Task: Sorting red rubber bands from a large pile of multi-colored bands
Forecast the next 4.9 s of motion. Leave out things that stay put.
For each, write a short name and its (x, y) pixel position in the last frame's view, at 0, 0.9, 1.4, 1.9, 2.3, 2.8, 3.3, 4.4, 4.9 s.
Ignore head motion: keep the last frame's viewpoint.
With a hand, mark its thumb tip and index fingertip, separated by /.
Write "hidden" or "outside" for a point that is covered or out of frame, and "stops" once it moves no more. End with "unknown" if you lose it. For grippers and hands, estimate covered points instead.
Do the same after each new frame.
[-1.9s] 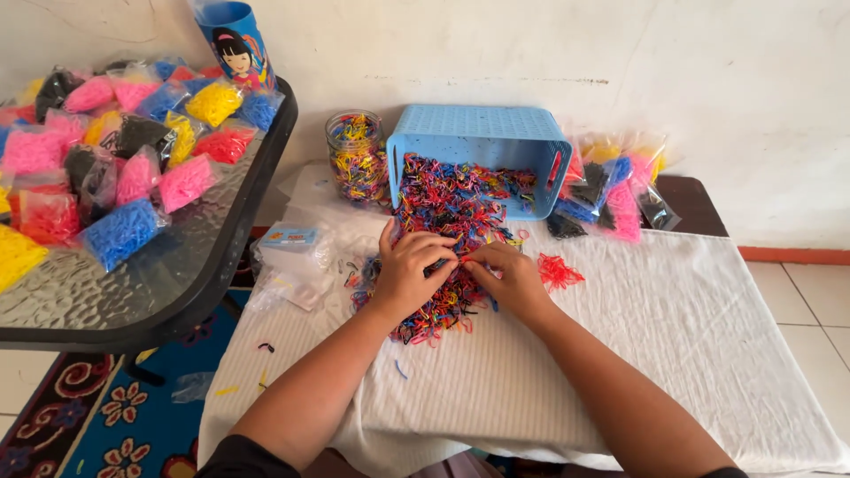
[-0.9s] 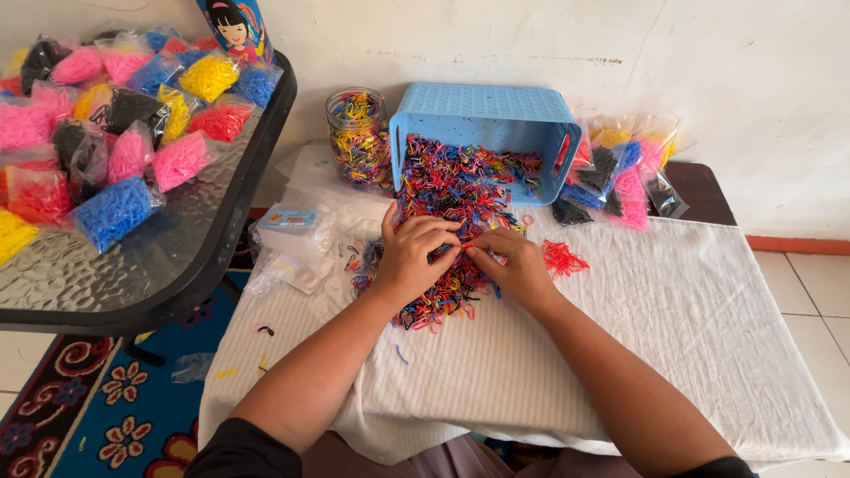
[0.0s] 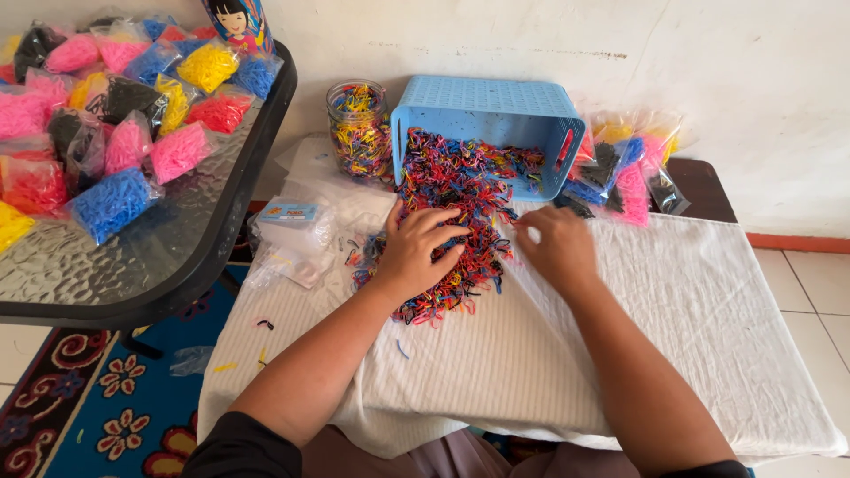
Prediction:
left hand: (461, 246)/(466, 234) (444, 226)/(452, 224) (431, 216)/(445, 211) (437, 216)/(451, 212) (446, 223)/(461, 218) (463, 242)/(463, 230) (462, 239)/(458, 240) (453, 237)/(461, 233) (445, 225)/(454, 224)
right hand: (517, 228)/(520, 227) (454, 265)/(451, 254) (463, 262)/(456, 255) (465, 249)/(466, 241) (463, 250)/(461, 243) (473, 239)/(471, 233) (471, 244)/(469, 236) (544, 232)/(545, 228) (510, 258)/(503, 240)

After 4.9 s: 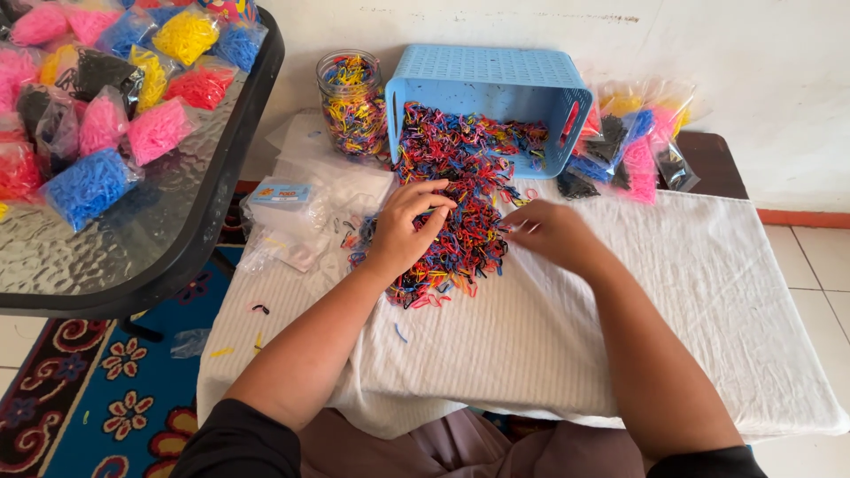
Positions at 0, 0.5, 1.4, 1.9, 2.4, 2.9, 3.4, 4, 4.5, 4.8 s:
left hand: (444, 206)/(453, 205) (474, 262)/(464, 202) (453, 218)/(450, 197) (460, 228)/(462, 206) (461, 228)/(463, 209) (454, 221)/(457, 209) (461, 216)/(458, 208) (455, 221)/(460, 195) (443, 203)/(457, 194) (437, 201)/(457, 190)
right hand: (511, 239)/(505, 221) (469, 247)/(469, 223) (469, 235)/(472, 220) (473, 221)/(473, 208) (466, 229)/(462, 221) (478, 218)/(479, 210) (481, 218)/(483, 208) (567, 219)/(567, 217) (510, 241)/(506, 227) (465, 250)/(465, 232)

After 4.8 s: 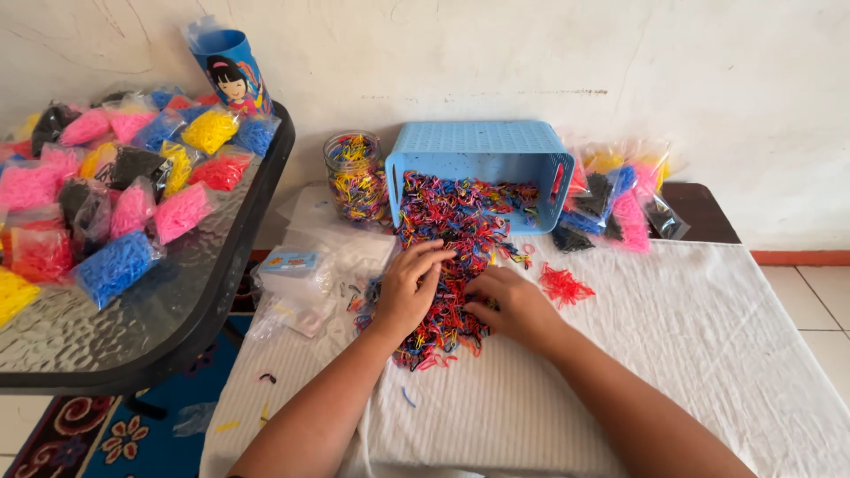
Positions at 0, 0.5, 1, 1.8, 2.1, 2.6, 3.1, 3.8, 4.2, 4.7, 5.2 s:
left hand: (437, 262)/(455, 251) (460, 290)/(464, 264) (449, 273)/(454, 264) (458, 277)/(460, 269) (460, 279)/(462, 269) (458, 281)/(461, 264) (460, 280)/(463, 251) (457, 283)/(461, 256) (459, 284)/(465, 260) (455, 277)/(463, 261) (452, 282)/(450, 262)
right hand: (466, 308)/(466, 291) (477, 292)/(475, 275) (483, 286)/(472, 263) (486, 278)/(469, 258) (471, 285)/(466, 259) (480, 271)/(479, 262) (474, 284)/(469, 268) (469, 285)/(467, 277) (464, 290)/(462, 276) (478, 275)/(474, 267) (540, 257)/(538, 253)

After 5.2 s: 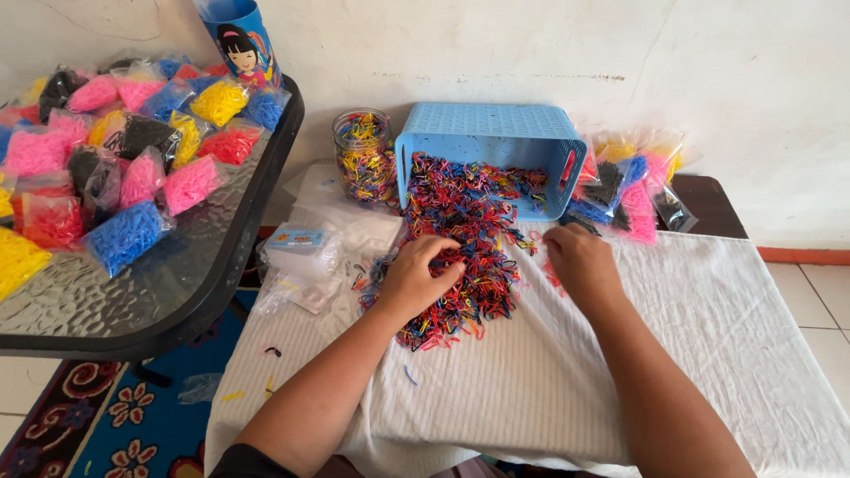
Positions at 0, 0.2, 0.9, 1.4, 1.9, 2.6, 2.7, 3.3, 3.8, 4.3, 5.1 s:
red rubber band: (454, 258) (453, 265) (465, 259) (469, 257) (469, 270) (469, 267) (471, 267) (526, 244) hidden hidden hidden
left hand: (460, 265)/(458, 245) (460, 270)/(460, 258) (461, 259)/(467, 251) (464, 262)/(470, 244) (472, 278)/(472, 237) (469, 271)/(472, 237) (467, 270)/(471, 239) (480, 295)/(478, 267) (453, 261)/(462, 248) (464, 268)/(472, 254) (463, 265)/(468, 250)
right hand: (548, 243)/(546, 240) (555, 248)/(562, 252) (476, 274)/(469, 264) (479, 266)/(475, 252) (473, 271)/(468, 264) (474, 274)/(470, 264) (477, 272)/(474, 265) (531, 241)/(529, 239) (507, 259)/(504, 252) (475, 272)/(473, 250) (486, 260)/(482, 251)

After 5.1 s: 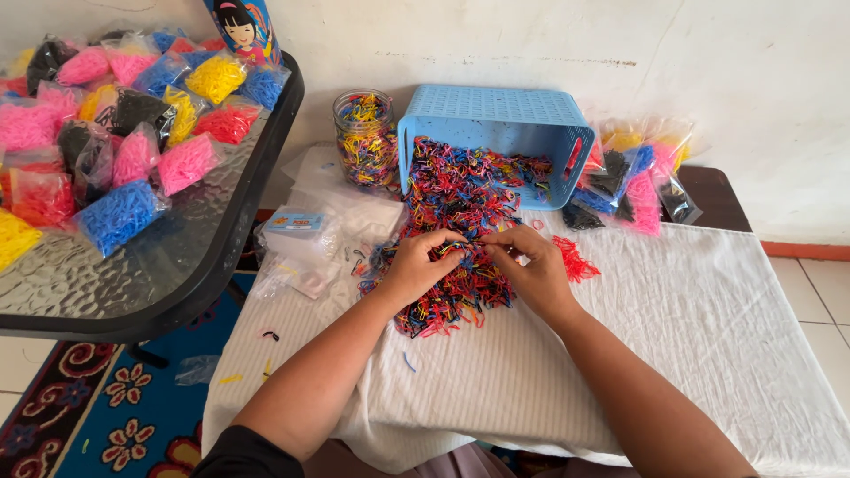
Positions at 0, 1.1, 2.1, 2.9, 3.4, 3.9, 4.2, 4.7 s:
red rubber band: (479, 243) (513, 236) hidden hidden hidden hidden hidden hidden
left hand: (463, 251)/(468, 237) (457, 243)/(466, 228) (408, 211)/(449, 204) (463, 245)/(463, 224) stops
right hand: (486, 247)/(484, 237) (517, 238)/(518, 233) (431, 326)/(420, 311) (488, 263)/(473, 256) (545, 241)/(548, 234) (561, 248)/(571, 240) (535, 243)/(542, 239) (545, 233)/(545, 229)

